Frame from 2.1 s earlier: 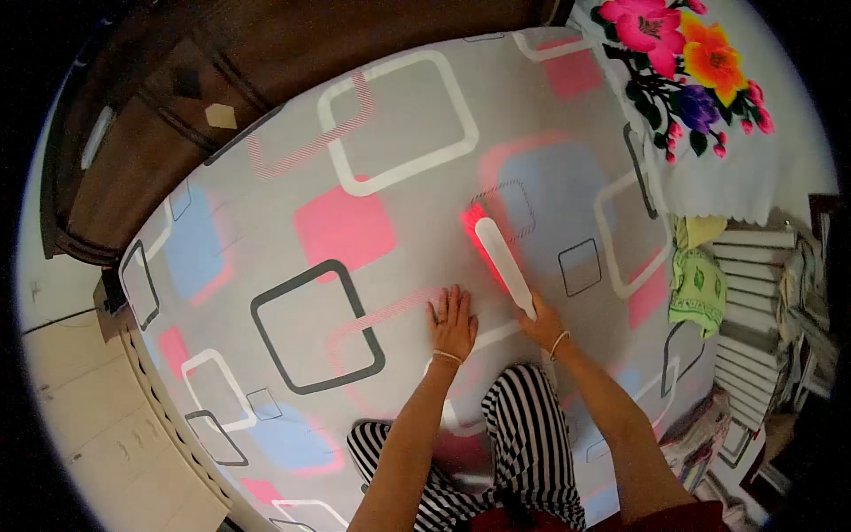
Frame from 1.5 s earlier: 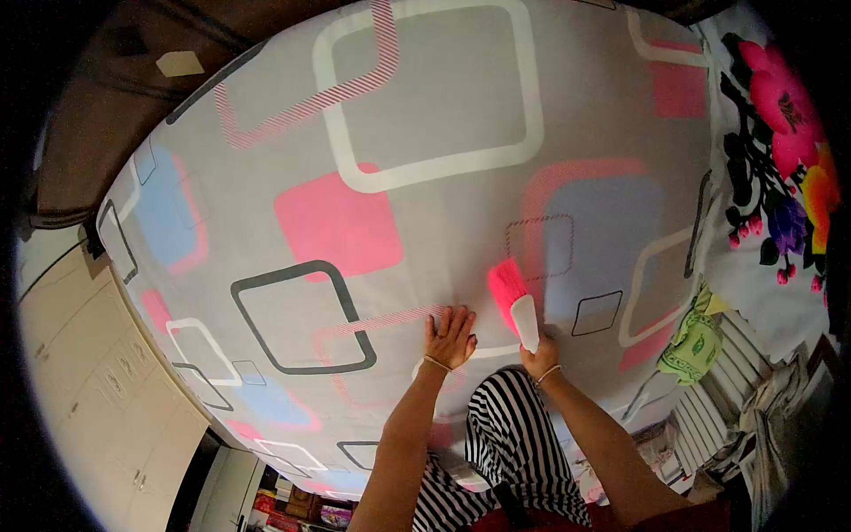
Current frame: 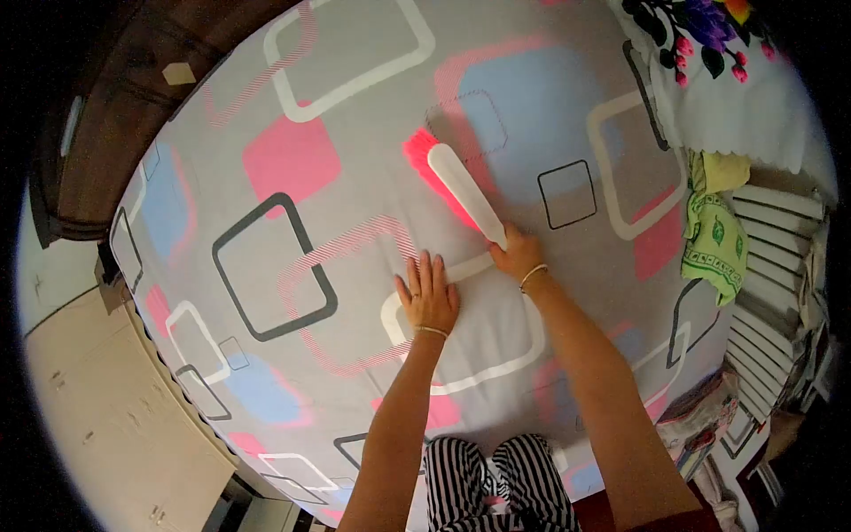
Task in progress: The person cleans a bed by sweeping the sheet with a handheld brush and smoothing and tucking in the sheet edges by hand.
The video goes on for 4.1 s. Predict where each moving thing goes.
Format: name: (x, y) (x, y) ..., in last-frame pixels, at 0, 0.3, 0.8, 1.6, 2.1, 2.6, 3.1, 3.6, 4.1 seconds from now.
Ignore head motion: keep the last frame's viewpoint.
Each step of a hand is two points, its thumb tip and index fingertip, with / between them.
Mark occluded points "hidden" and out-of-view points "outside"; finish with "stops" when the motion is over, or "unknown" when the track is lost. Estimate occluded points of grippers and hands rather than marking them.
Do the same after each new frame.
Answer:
white hand brush with pink bristles: (456, 184) (455, 184) (598, 194) (582, 230) (295, 390) (325, 456) (612, 342) (363, 407) (341, 476)
left hand: (448, 285)/(435, 256) (451, 290)/(437, 262) (459, 298)/(449, 272) (591, 267)/(570, 258) (324, 402)/(327, 409) (353, 461)/(355, 460) (605, 376)/(593, 360) (394, 426)/(390, 428) (366, 477)/(365, 478)
right hand: (489, 242)/(498, 231) (490, 245)/(499, 233) (579, 264)/(580, 257) (571, 291)/(579, 278) (335, 413)/(337, 407) (361, 465)/(361, 460) (587, 390)/(591, 381) (400, 438)/(400, 432) (374, 491)/(372, 485)

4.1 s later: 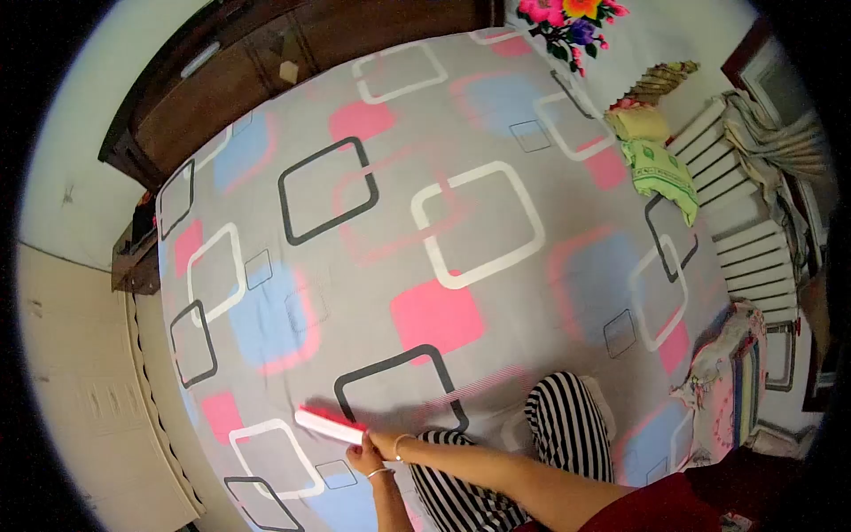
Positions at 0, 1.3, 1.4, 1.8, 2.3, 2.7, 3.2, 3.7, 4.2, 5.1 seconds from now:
white hand brush with pink bristles: (332, 426) (546, 286) (544, 292) (538, 287) (541, 272) (540, 269) (542, 265) (635, 248) (621, 252) (614, 255)
left hand: (365, 434)/(362, 441) (522, 305)/(517, 292) (523, 306)/(518, 293) (524, 309)/(521, 291) (525, 309)/(524, 288) (524, 309)/(524, 286) (543, 328)/(529, 309) (546, 329)/(533, 309) (575, 305)/(573, 282) (560, 277)/(558, 256)
right hand: (374, 450)/(371, 445) (567, 305)/(569, 299) (566, 312)/(569, 306) (564, 313)/(567, 305) (565, 303)/(569, 299) (563, 306)/(571, 301) (569, 300)/(572, 296) (618, 287)/(617, 288) (613, 286)/(616, 284) (607, 291)/(606, 291)

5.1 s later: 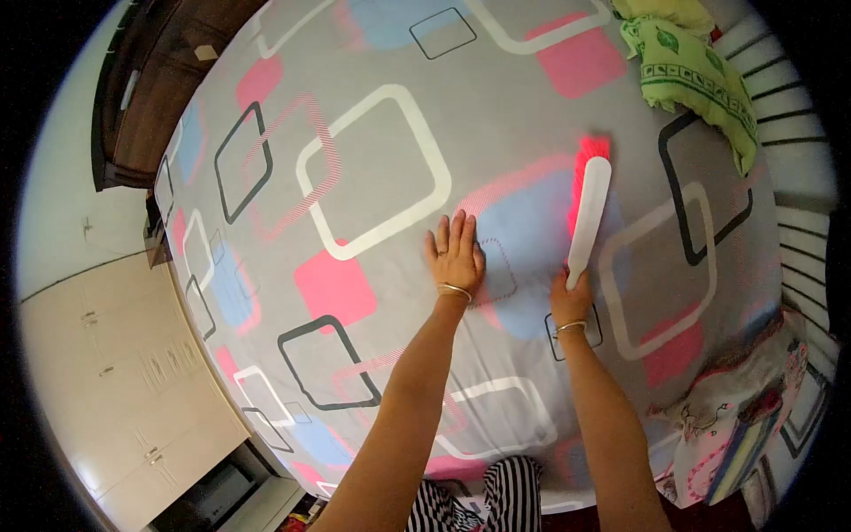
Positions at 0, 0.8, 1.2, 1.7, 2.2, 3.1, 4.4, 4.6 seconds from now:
left hand: (473, 247)/(469, 217) (473, 247)/(466, 218) (345, 303)/(326, 290) (332, 311)/(311, 304) (330, 310)/(310, 303) unknown
right hand: (561, 270)/(568, 266) (562, 269)/(573, 263) (558, 267)/(568, 263) (563, 268)/(579, 260) (568, 266)/(581, 261) (576, 262)/(595, 254) (566, 273)/(580, 263) (567, 273)/(580, 264)

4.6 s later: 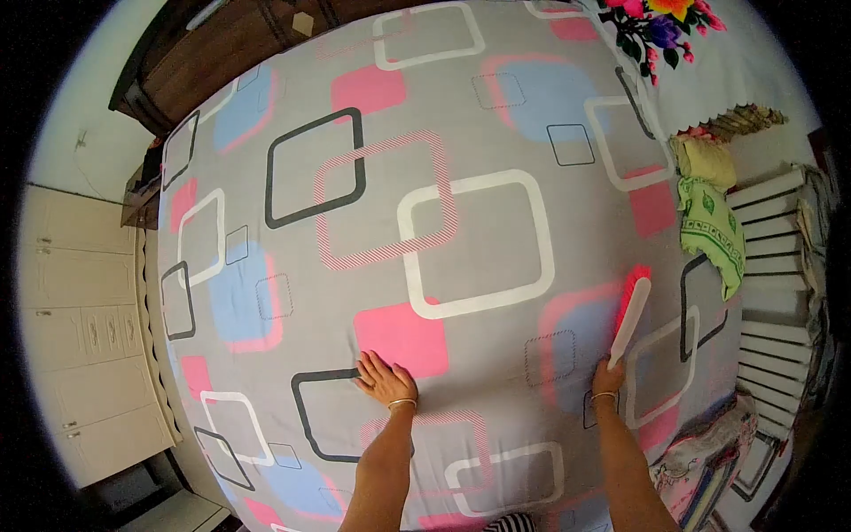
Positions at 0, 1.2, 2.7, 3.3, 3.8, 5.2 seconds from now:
white hand brush with pink bristles: (630, 314) (355, 350) (594, 382) (323, 476) (392, 479) (543, 426)
left hand: (393, 365)/(369, 352) (331, 404)/(334, 388) (590, 420)/(582, 400) (350, 491)/(350, 490) (431, 499)/(428, 494) (564, 446)/(561, 444)
right hand: (606, 361)/(614, 356) (381, 396)/(385, 392) (570, 427)/(577, 421) (359, 508)/(363, 502) (432, 508)/(433, 500) (560, 460)/(564, 449)

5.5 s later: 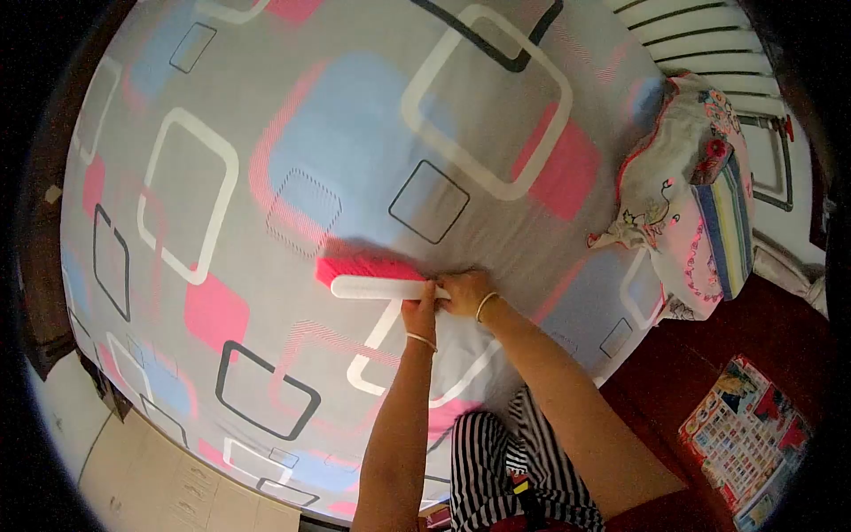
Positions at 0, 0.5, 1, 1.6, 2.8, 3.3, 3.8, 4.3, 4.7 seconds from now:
white hand brush with pink bristles: (378, 281) (378, 279) (372, 281) (419, 241) (419, 424) (444, 504) (539, 381) (514, 391) (641, 319)
left hand: (429, 282)/(430, 282) (428, 282)/(428, 281) (424, 289)/(424, 285) (469, 270)/(459, 261) (450, 428)/(456, 421) (458, 496)/(464, 489) (545, 401)/(540, 400) (530, 406)/(529, 405) (635, 349)/(627, 347)
right hand: (437, 303)/(441, 284) (434, 301)/(438, 282) (436, 299)/(437, 285) (464, 290)/(457, 282) (467, 439)/(461, 429) (474, 500)/(466, 496) (541, 430)/(536, 427) (538, 424)/(536, 410) (626, 363)/(623, 354)

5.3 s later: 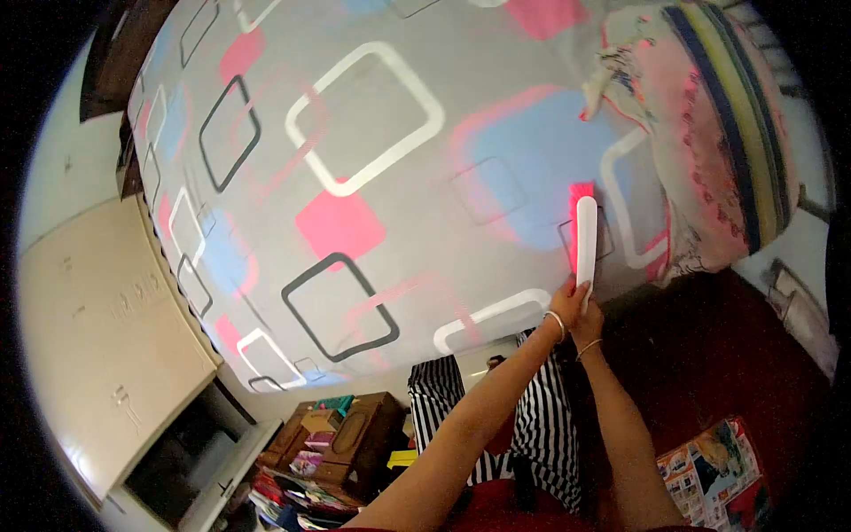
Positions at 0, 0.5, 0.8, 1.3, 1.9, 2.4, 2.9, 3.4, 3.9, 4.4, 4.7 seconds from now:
white hand brush with pink bristles: (584, 239) (371, 319) (317, 389) (290, 346) (325, 291) (267, 376) (264, 404) (315, 367) (257, 385) (231, 371) (263, 352)
left hand: (587, 283)/(586, 281) (385, 350)/(391, 352) (333, 398)/(341, 397) (303, 366)/(309, 365) (336, 322)/(344, 321) (278, 389)/(282, 388) (272, 410)/(277, 409) (321, 396)/(325, 396) (267, 399)/(271, 399) (241, 394)/(243, 393) (260, 382)/(266, 376)
right hand: (573, 296)/(576, 297) (396, 363)/(398, 352) (341, 411)/(340, 399) (324, 377)/(326, 365) (336, 345)/(343, 341) (286, 399)/(288, 394) (280, 419)/(281, 410) (324, 405)/(330, 408) (272, 413)/(277, 410) (244, 401)/(247, 392) (277, 379)/(280, 372)

